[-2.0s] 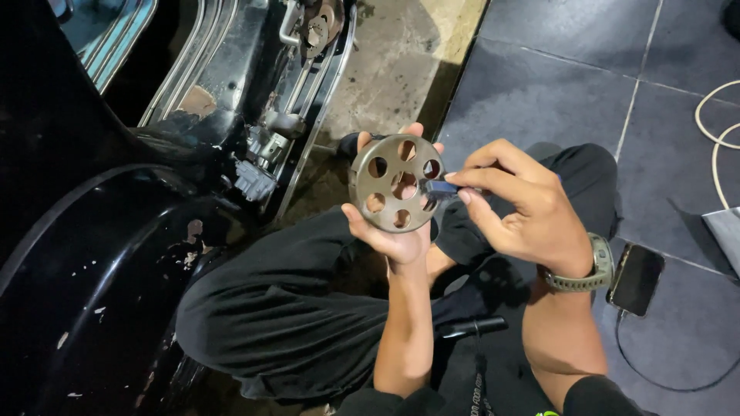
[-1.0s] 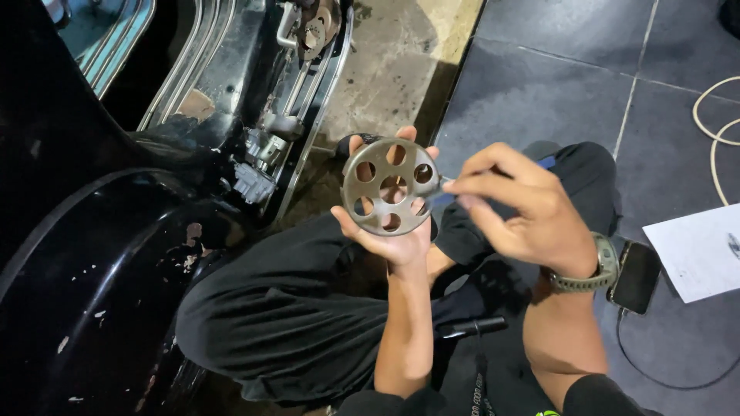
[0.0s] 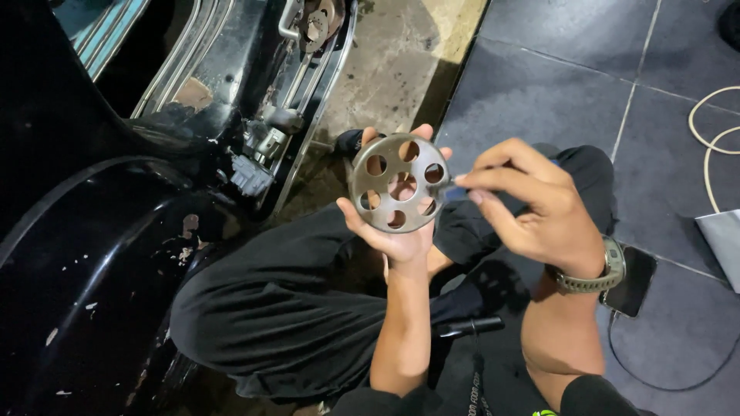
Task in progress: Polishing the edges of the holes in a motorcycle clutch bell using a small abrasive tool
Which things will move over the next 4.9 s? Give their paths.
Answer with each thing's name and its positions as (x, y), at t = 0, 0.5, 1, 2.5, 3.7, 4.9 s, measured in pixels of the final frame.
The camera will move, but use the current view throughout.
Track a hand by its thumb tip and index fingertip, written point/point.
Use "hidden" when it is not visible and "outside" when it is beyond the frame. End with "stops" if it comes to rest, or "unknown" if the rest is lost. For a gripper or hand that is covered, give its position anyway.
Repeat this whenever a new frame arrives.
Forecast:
round metal clutch bell with holes: (399, 184) (402, 182) (405, 181) (414, 179) (415, 186) (415, 171)
thin blue abrasive tool: (454, 193) (459, 197) (468, 180) (467, 180) (467, 192) (470, 187)
left hand: (341, 196)/(374, 130) (342, 193)/(376, 128) (346, 194)/(376, 129) (363, 198)/(382, 132) (361, 202)/(384, 134) (357, 191)/(370, 134)
right hand: (482, 199)/(464, 184) (479, 199)/(466, 185) (494, 183)/(477, 170) (479, 191)/(474, 171) (483, 198)/(476, 181) (486, 198)/(477, 180)

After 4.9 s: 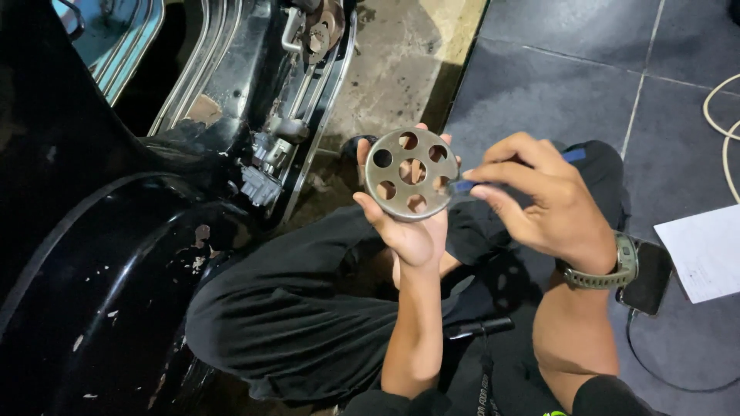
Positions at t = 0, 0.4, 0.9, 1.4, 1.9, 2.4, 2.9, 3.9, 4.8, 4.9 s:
round metal clutch bell with holes: (410, 173) (411, 173) (409, 179) (412, 177) (408, 180) (413, 178) (414, 177) (425, 175) (439, 177) (440, 177)
thin blue abrasive tool: (464, 186) (453, 199) (440, 211) (428, 222) (440, 208) (425, 225) (443, 210) (434, 203) (449, 195) (444, 198)
left hand: (356, 196)/(366, 140) (359, 199)/(365, 139) (357, 201)/(367, 135) (360, 201)/(377, 132) (356, 201)/(370, 135) (362, 201)/(376, 135) (367, 202)/(375, 136) (379, 197)/(394, 131) (389, 182)/(420, 128) (390, 179)/(421, 126)
right hand: (480, 195)/(469, 179) (470, 206)/(460, 192) (458, 220)/(447, 203) (447, 229)/(438, 213) (460, 216)/(451, 200) (446, 231)/(435, 214) (462, 218)/(451, 201) (454, 212)/(442, 194) (469, 204)/(456, 187) (461, 207)/(453, 190)

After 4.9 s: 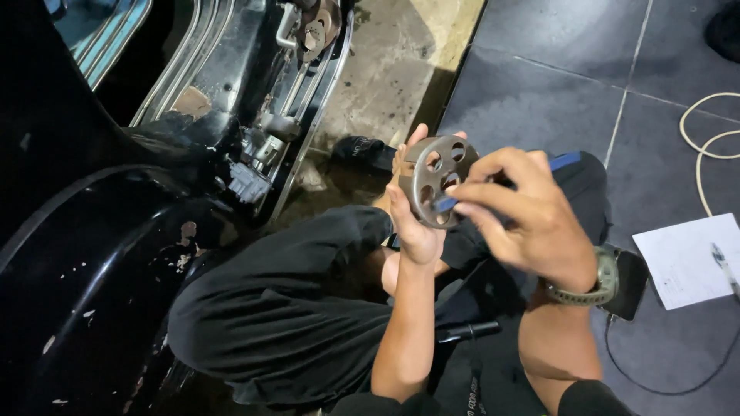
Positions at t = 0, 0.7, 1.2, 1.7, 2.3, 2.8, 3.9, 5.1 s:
round metal clutch bell with holes: (441, 181) (426, 182) (427, 178) (428, 175) (430, 182) (425, 184) (410, 184) (403, 185)
thin blue abrasive tool: (445, 203) (433, 208) (443, 196) (412, 225) (430, 217) (446, 204) (434, 195) (440, 191)
left hand: (390, 181)/(423, 129) (369, 185)/(405, 129) (371, 184)/(403, 126) (376, 185)/(408, 128) (373, 188)/(408, 129) (365, 188)/(402, 131) (359, 203)/(378, 137) (350, 203)/(372, 136)
right hand: (462, 213)/(454, 196) (449, 216)/(443, 198) (460, 209)/(450, 188) (436, 234)/(422, 218) (448, 225)/(438, 208) (464, 212)/(455, 194) (449, 205)/(441, 188) (467, 197)/(445, 181)

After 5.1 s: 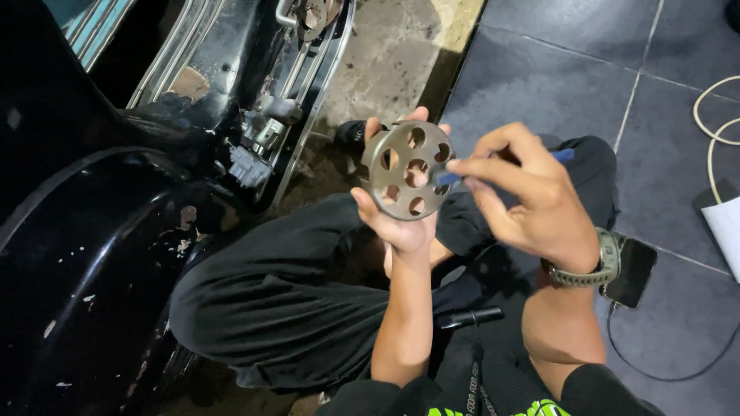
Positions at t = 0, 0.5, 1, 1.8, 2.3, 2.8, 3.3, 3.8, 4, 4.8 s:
round metal clutch bell with holes: (409, 171) (405, 171) (402, 169) (402, 168) (431, 163) (435, 167) (440, 167) stops
thin blue abrasive tool: (449, 178) (459, 167) (454, 177) (451, 174) (444, 196) (446, 193) (447, 197) (439, 209) (446, 201) (440, 208)
left hand: (354, 189)/(378, 119) (347, 190)/(371, 121) (342, 184)/(368, 119) (340, 182)/(370, 116) (379, 165)/(421, 107) (383, 152)/(433, 115) (391, 152)/(435, 116) (391, 152)/(437, 117) (394, 153)/(423, 122) (396, 153)/(435, 119)
right hand: (476, 185)/(455, 167) (479, 182)/(479, 167) (488, 191)/(476, 177) (488, 188)/(470, 173) (489, 205)/(462, 190) (490, 204)/(463, 186) (489, 206)/(464, 189) (481, 215)/(455, 199) (487, 207)/(464, 191) (478, 216)/(458, 198)

